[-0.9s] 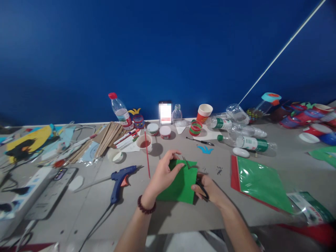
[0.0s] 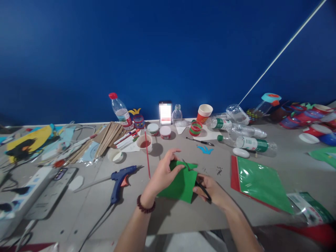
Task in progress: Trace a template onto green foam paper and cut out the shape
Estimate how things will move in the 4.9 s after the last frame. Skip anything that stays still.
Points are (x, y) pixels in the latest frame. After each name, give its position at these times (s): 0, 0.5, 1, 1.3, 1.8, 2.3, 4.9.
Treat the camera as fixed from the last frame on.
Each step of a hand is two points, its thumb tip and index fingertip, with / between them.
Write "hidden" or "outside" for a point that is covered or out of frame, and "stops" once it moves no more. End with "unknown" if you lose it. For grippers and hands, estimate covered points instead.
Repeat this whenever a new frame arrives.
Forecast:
green foam sheet: (181, 183) (181, 184) (180, 184) (179, 185) (179, 163) (182, 147) hidden
black-handled scissors: (197, 182) (197, 182) (198, 183) (198, 184) (203, 180) (203, 171) (200, 171)
left hand: (181, 165)/(181, 152) (182, 165)/(181, 152) (183, 166)/(183, 152) (183, 167)/(184, 152) (195, 187)/(196, 193) unknown
right hand: (191, 189)/(193, 184) (191, 189)/(193, 185) (192, 190)/(194, 185) (192, 191)/(194, 186) (196, 185)/(198, 182) (199, 182)/(200, 177) (195, 172)/(193, 179)

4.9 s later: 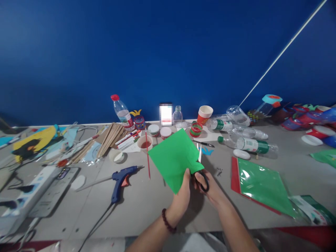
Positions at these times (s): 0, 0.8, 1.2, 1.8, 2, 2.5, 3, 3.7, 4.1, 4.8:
green foam sheet: hidden (176, 160) (175, 158) (175, 155) (174, 155) (174, 154) (174, 154) (176, 146) (177, 133) (173, 139)
black-handled scissors: (200, 172) (200, 172) (200, 171) (199, 171) (199, 171) (198, 170) (198, 170) (197, 170) (198, 170) (191, 166)
right hand: (194, 173)/(193, 179) (194, 172)/(194, 178) (194, 171)/(193, 176) (194, 171)/(194, 178) (194, 171)/(194, 177) (194, 171)/(195, 179) (193, 171)/(195, 178) (190, 175)/(193, 177) (191, 175)/(196, 176) (187, 170)/(186, 171)

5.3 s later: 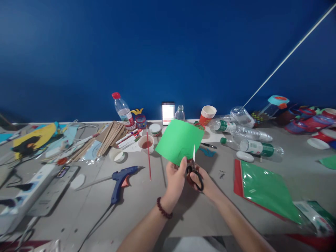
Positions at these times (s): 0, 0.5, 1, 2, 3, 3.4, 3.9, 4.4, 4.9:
green foam sheet: (180, 141) (188, 143) (191, 148) (186, 152) (182, 150) stops
right hand: (190, 173)/(187, 171) (188, 174)/(189, 174) (184, 177)/(188, 175) stops

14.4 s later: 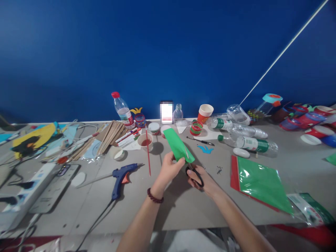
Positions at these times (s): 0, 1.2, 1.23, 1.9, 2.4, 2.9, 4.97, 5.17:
green foam sheet: (178, 146) (179, 145) (179, 145) (185, 146) (185, 145) (186, 160) (188, 171) (186, 170)
black-handled scissors: (190, 166) (191, 166) (191, 166) (195, 166) (200, 169) (204, 175) (207, 175) (204, 173)
left hand: (184, 159)/(186, 160) (186, 155)/(185, 155) (186, 155)/(185, 155) (176, 146)/(173, 141) (181, 159)/(177, 159) (184, 174)/(173, 195) (181, 152)/(179, 152) (178, 154)/(173, 143)
right hand: (186, 169)/(186, 173) (187, 171)/(185, 172) (187, 171)/(186, 172) (190, 169)/(191, 178) (195, 168)/(194, 178) (196, 172)/(190, 168) (203, 176)/(192, 169) (200, 175)/(190, 170)

